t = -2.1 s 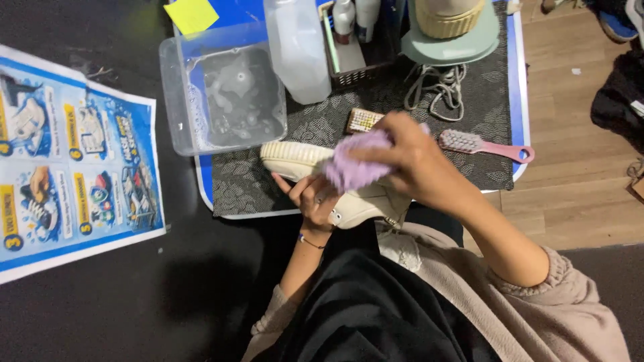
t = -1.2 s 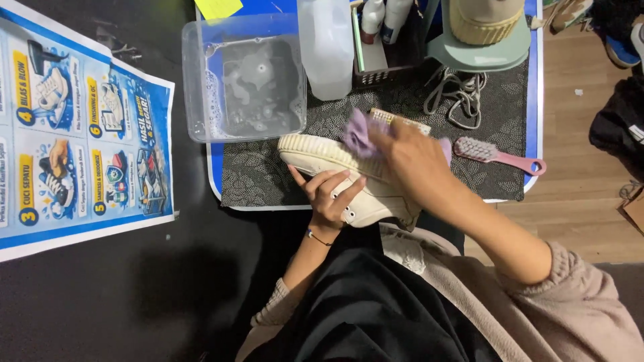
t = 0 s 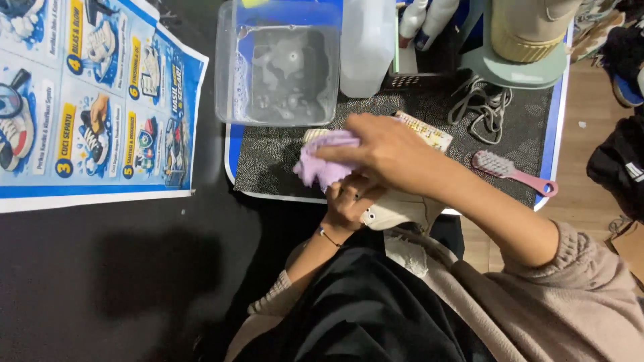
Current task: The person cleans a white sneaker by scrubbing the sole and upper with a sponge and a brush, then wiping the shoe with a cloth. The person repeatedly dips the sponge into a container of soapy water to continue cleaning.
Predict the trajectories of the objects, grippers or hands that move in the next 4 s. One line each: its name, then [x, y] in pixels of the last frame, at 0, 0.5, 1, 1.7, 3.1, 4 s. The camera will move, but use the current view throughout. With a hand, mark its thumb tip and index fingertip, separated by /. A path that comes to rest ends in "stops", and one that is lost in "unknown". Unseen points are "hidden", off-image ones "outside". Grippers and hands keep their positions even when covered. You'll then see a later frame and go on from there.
white sneaker: [384, 199] [393, 194] [392, 190] [385, 201] [386, 186] [393, 187]
purple cloth: [327, 161] [320, 145] [315, 142] [348, 168] [430, 170] [452, 160]
left hand: [382, 196]/[384, 190] [389, 193]/[388, 191] [385, 198]/[383, 196] [370, 186]/[371, 188] [390, 209]/[390, 177] [392, 211]/[401, 180]
right hand: [346, 160]/[318, 152] [335, 150]/[317, 143] [329, 145]/[313, 145] [373, 186]/[350, 167] [425, 194]/[438, 186] [461, 159]/[456, 152]

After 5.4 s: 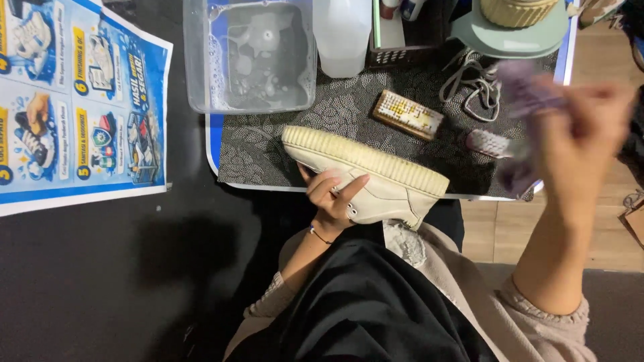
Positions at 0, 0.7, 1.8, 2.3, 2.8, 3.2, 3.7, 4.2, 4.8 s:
white sneaker: [367, 177] [369, 173] [396, 173] [397, 176] [398, 169] [399, 166] [399, 169] [401, 167] [402, 178]
purple cloth: [523, 116] [542, 95] stops
wooden scrub brush: [408, 115] [408, 115] [436, 104] [367, 121] [375, 114] [370, 90] [381, 107] [383, 100] [361, 108]
left hand: [379, 210]/[365, 176] [383, 236]/[337, 174] [398, 194]/[318, 146] [412, 216]/[397, 165] [391, 177]/[391, 170] [391, 164]/[393, 165] [393, 169]/[390, 170] [403, 167]/[402, 162] [402, 178]/[391, 173]
right hand: [542, 89]/[536, 94] [433, 148]/[443, 116] [438, 110]/[424, 74] [378, 135]/[374, 126] [384, 124]/[381, 118] [373, 98]/[375, 91] [379, 127]/[393, 117] [382, 125]/[392, 116] [362, 129]/[371, 117]

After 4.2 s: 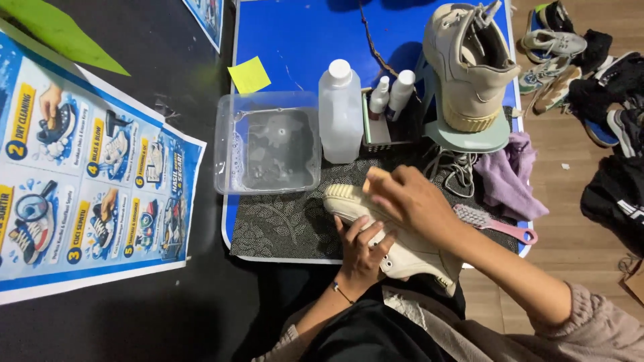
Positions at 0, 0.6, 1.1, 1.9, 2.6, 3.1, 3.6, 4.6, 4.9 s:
wooden scrub brush: [377, 182] [359, 189] [347, 177] [344, 176] [369, 188] [379, 193] [379, 196] [340, 183] [329, 180]
left hand: [399, 239]/[398, 234] [400, 249]/[389, 244] [397, 245]/[394, 240] [395, 239]/[395, 241] [393, 239]/[398, 236] [388, 243]/[389, 247] [386, 244]/[388, 247] [395, 254]/[397, 235] [389, 250]/[397, 235]
right hand: [378, 203]/[386, 195] [362, 206]/[369, 197] [349, 195]/[355, 187] [344, 188]/[342, 167] [372, 205]/[373, 189] [379, 214]/[389, 203] [382, 206]/[383, 203] [343, 194]/[348, 189] [328, 188]/[332, 184]

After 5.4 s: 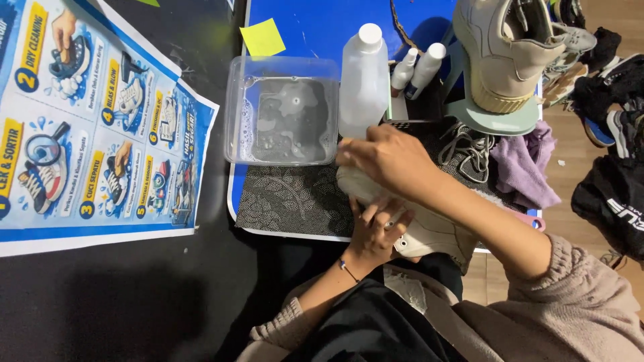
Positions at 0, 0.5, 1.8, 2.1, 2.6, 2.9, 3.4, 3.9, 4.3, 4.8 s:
wooden scrub brush: [347, 151] [355, 151] [382, 168] [352, 156] [333, 160] [338, 157] [352, 159] [377, 145] [339, 158] [335, 163]
left hand: [415, 235]/[416, 213] [417, 237]/[416, 216] [419, 247]/[404, 223] [422, 250]/[412, 218] [421, 246]/[412, 214] [422, 248]/[413, 215] [421, 255]/[412, 215] [421, 255]/[412, 214] [418, 248]/[411, 215] [416, 244]/[413, 213]
right hand: [351, 158]/[351, 155] [358, 158]/[360, 154] [378, 186]/[386, 171] [348, 175]/[352, 162] [334, 170]/[329, 153] [334, 168]/[335, 150] [358, 172]/[357, 159] [378, 162]/[374, 137] [349, 170]/[344, 156] [339, 175]/[337, 166]

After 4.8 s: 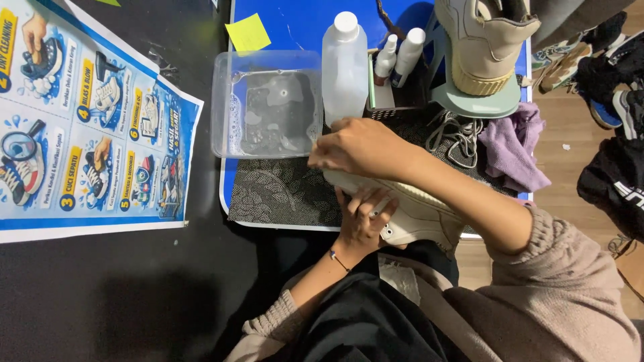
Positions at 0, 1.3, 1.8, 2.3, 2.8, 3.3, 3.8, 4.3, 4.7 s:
wooden scrub brush: [318, 153] [401, 158] [391, 147] [427, 166] [387, 158] [366, 143] [412, 163] [386, 157] [380, 143]
left hand: [404, 231]/[400, 200] [411, 232]/[399, 201] [410, 232]/[398, 201] [413, 239]/[401, 199] [414, 239]/[395, 203] [411, 232]/[387, 215] [412, 231]/[402, 199] [412, 239]/[396, 205] [411, 231]/[397, 203]
right hand: [322, 164]/[321, 156] [398, 176]/[401, 161] [398, 175]/[404, 164] [430, 188]/[431, 173] [391, 174]/[392, 166] [369, 162]/[375, 156] [412, 184]/[417, 173] [385, 174]/[390, 163] [382, 160]/[387, 156]

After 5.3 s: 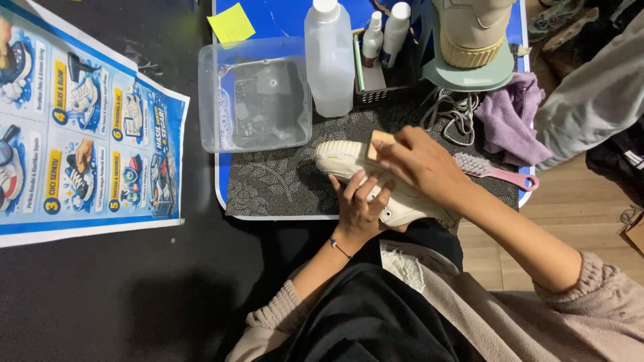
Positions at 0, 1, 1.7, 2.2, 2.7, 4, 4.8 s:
white sneaker: [388, 187] [388, 187] [390, 193] [391, 194] [388, 191] [393, 202] [396, 201]
wooden scrub brush: [381, 146] [381, 138] [337, 140] [317, 136] [326, 124] [308, 137] [306, 137]
right hand: [385, 162]/[387, 157] [385, 153]/[389, 148] [340, 143]/[346, 143] [321, 138]/[317, 134] [333, 124]/[331, 122] [310, 142]/[307, 128] [306, 148]/[304, 126]

